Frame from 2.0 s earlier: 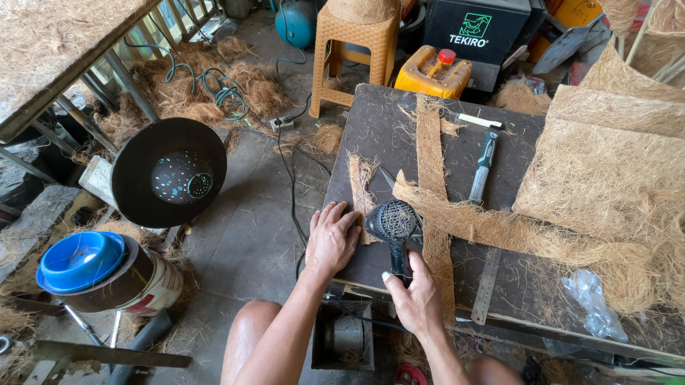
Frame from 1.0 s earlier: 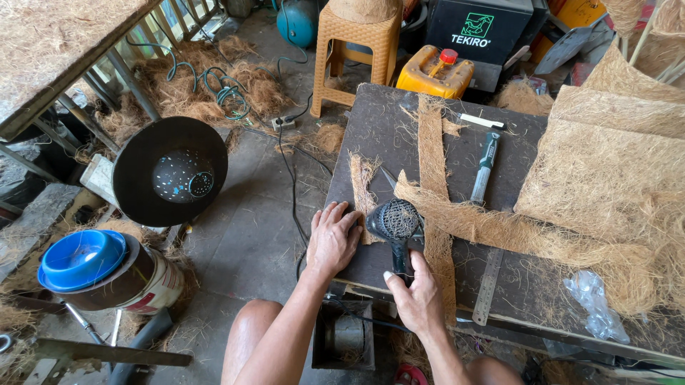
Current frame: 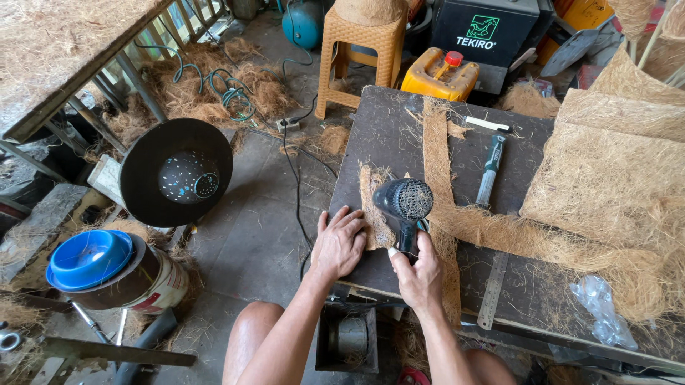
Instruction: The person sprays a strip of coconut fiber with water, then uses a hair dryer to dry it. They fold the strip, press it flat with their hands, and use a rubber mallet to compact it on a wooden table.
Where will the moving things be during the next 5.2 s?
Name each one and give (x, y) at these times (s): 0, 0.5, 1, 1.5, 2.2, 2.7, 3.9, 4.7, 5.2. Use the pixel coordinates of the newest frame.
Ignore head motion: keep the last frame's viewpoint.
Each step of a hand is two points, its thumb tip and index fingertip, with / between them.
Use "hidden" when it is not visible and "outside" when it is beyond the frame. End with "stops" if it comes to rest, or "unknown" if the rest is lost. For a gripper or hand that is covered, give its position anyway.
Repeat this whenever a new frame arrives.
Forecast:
black hair dryer: (405, 204) (418, 202) (422, 208) (423, 212) (424, 214) (350, 318) (357, 359) stops
short coconut fiber strip: (371, 207) (370, 216) (361, 201) (362, 202) (359, 199) (348, 208) (323, 255) (340, 272) (339, 279)
left hand: (362, 235)/(368, 225) (357, 245)/(366, 239) (338, 224)/(357, 220) (349, 208)/(355, 204) (354, 201)/(349, 192) (341, 214)/(337, 211) (339, 264)/(322, 265) (376, 278)/(355, 288) (377, 280)/(357, 292)
right hand: (393, 250)/(402, 242) (410, 242)/(410, 235) (415, 251)/(412, 240) (418, 257)/(416, 248) (415, 259)/(416, 246) (389, 336)/(371, 319) (367, 304)/(360, 286) (401, 290)/(396, 275) (404, 301)/(390, 290)

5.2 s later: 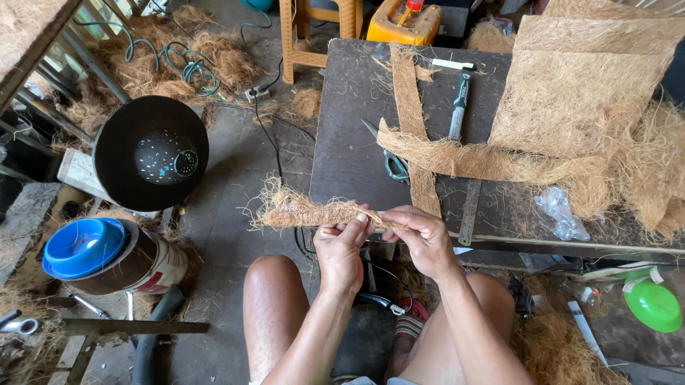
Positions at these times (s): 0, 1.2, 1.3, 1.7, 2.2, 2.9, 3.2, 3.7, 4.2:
short coconut fiber strip: (332, 215) (345, 225) (346, 220) (361, 201) (365, 222) (359, 241) (360, 244) (368, 233) (355, 238)
left hand: (366, 212)/(350, 226) (372, 229)/(367, 207) (363, 237)/(355, 207) (340, 183)/(340, 163) (369, 180)/(378, 182) (363, 194)/(369, 191) (347, 198)/(354, 177) (317, 210)/(308, 194) (358, 221)/(358, 207)
right hand: (392, 224)/(379, 216) (399, 220)/(401, 207) (404, 217)/(405, 205) (395, 192)/(391, 178) (378, 171)/(389, 156) (365, 178)/(369, 172) (364, 179)/(367, 172) (380, 173)/(384, 166) (359, 195)/(376, 176)

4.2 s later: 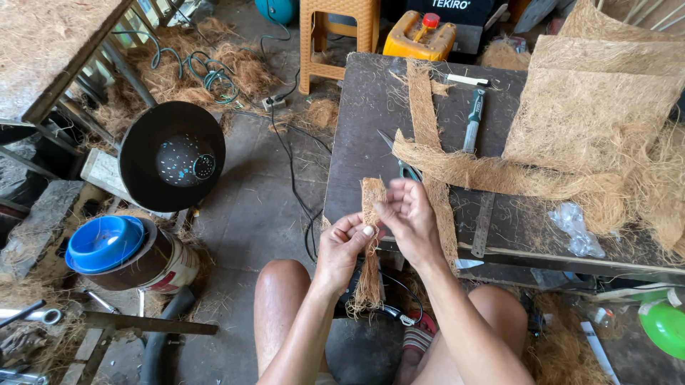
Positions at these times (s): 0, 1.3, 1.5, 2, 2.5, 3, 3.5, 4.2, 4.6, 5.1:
short coconut fiber strip: (370, 244) (372, 245) (374, 244) (355, 223) (366, 203) (373, 210) (377, 210) stops
left hand: (373, 227)/(373, 214) (373, 233)/(366, 221) (368, 233)/(367, 220) (357, 230)/(347, 211) (358, 207)/(340, 192) (373, 219)/(372, 212) (373, 214)/(371, 213) (372, 213)/(367, 213) (383, 217)/(380, 208) (385, 209)/(380, 211)
right hand: (376, 201)/(392, 184) (371, 212)/(378, 204) (370, 211)/(374, 201) (360, 257)/(377, 236) (392, 213)/(380, 212) (386, 220)/(383, 216) (398, 219)/(394, 218) (392, 201)/(392, 205) (395, 202)/(389, 202) (401, 205)/(401, 206)

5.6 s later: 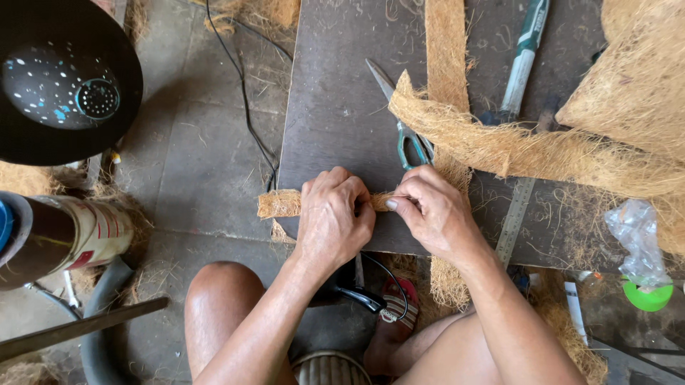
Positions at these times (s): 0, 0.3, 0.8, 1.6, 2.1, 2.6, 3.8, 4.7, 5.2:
short coconut fiber strip: (372, 201) (373, 201) (373, 201) (344, 198) (343, 195) (343, 193) (339, 188) (346, 186) (362, 160)
left hand: (365, 208)/(360, 209) (365, 207)/(363, 205) (366, 205)/(363, 206) (378, 265)/(366, 215) (373, 260)/(362, 206) (362, 257)/(355, 218) (360, 247)/(344, 192) (368, 233)/(352, 191) (312, 192)/(267, 155)
right hand: (396, 199)/(396, 200) (396, 193)/(395, 195) (403, 216)/(391, 206) (374, 242)/(370, 203) (376, 239)/(371, 200) (368, 248)/(367, 200) (367, 245)/(366, 195) (404, 210)/(396, 178) (402, 198)/(398, 183)

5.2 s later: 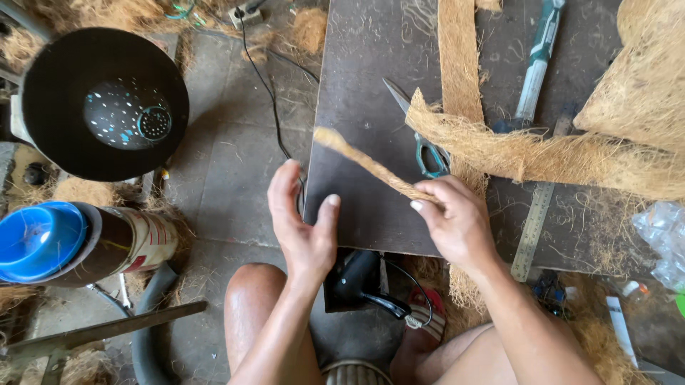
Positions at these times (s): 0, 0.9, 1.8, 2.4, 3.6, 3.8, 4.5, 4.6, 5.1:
short coconut fiber strip: (380, 171) (372, 211) (373, 210) (364, 217) (369, 213) (372, 211) (374, 219) (375, 220) (391, 211)
left hand: (334, 200)/(294, 167) (370, 220)/(364, 205) (369, 218)/(339, 176) (366, 230)/(358, 210) (317, 217)/(311, 205) (319, 218)/(321, 211) (323, 227)/(324, 219) (323, 223)/(323, 221) (362, 217)/(369, 209)
right hand: (418, 206)/(414, 191) (380, 216)/(379, 217) (379, 218)/(377, 207) (370, 222)/(372, 217) (414, 226)/(406, 209) (420, 217)/(419, 212) (431, 230)/(424, 207) (429, 225)/(423, 211) (429, 215)/(424, 197)

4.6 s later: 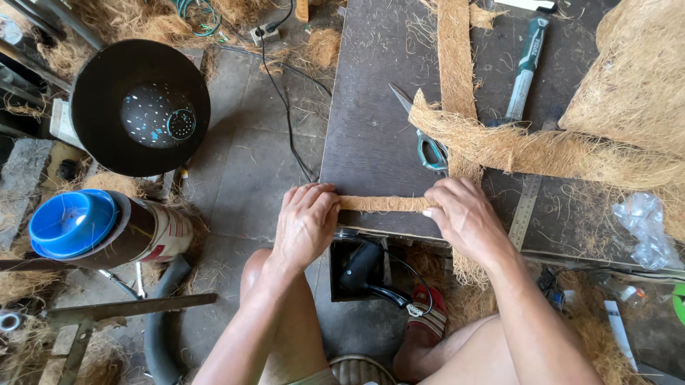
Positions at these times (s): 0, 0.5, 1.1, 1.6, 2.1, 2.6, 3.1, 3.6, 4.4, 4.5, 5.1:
short coconut fiber strip: (383, 203) (397, 194) (412, 189) (376, 156) (377, 159) (377, 163) (383, 178) (384, 178) (367, 146) (366, 145) (380, 145)
left hand: (337, 203)/(337, 201) (372, 199)/(378, 193) (410, 205)/(405, 198) (382, 171)/(376, 170) (392, 180)/(380, 176) (389, 166)/(382, 172) (370, 157)/(358, 161) (359, 158)/(343, 162) (396, 181)/(377, 151) (392, 179)/(376, 153) (398, 187)/(378, 153)
right hand: (432, 210)/(426, 199) (431, 197)/(426, 182) (416, 171)/(413, 176) (405, 194)/(404, 181) (398, 184)/(395, 178) (398, 184)/(396, 183) (407, 192)/(404, 191) (415, 198)/(411, 187) (407, 190)/(405, 191) (406, 187)/(402, 184) (407, 180)/(401, 178)

